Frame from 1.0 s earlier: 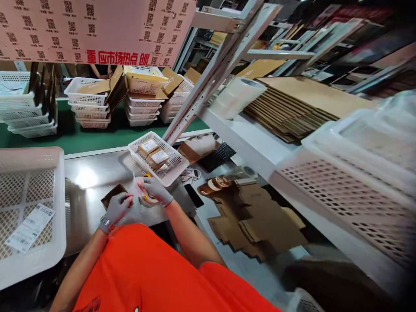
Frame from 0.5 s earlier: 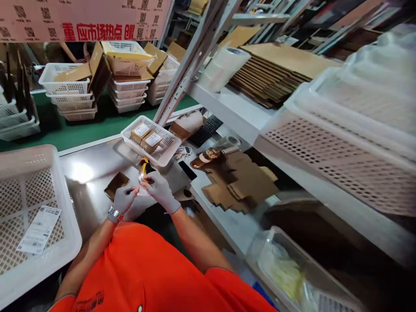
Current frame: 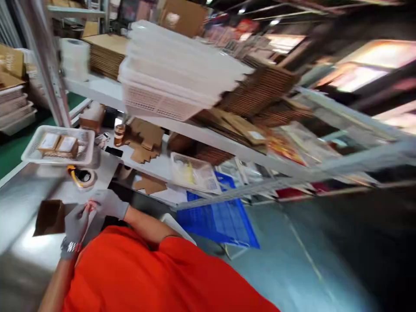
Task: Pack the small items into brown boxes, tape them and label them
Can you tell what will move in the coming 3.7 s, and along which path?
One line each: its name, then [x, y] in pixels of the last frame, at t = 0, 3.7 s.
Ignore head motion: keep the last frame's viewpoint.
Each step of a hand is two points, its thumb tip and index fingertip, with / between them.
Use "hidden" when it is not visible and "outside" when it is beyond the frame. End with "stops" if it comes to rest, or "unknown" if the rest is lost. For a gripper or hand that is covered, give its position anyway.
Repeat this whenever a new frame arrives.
small pinkish-white packet: [90, 211] [72, 217]
left hand: [89, 206]/[90, 209] [63, 225]/[63, 223]
right hand: [90, 204]/[90, 207] [72, 209]/[60, 211]

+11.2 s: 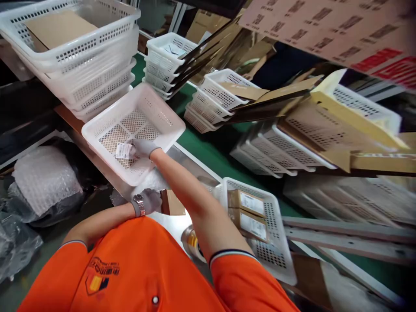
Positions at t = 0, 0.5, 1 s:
white shipping label: [125, 151] [184, 164] [191, 192]
left hand: [158, 204]/[158, 207] [169, 183]/[172, 188] [186, 202]/[185, 203]
right hand: [133, 157]/[133, 150] [179, 169]/[172, 171] [201, 210]/[189, 206]

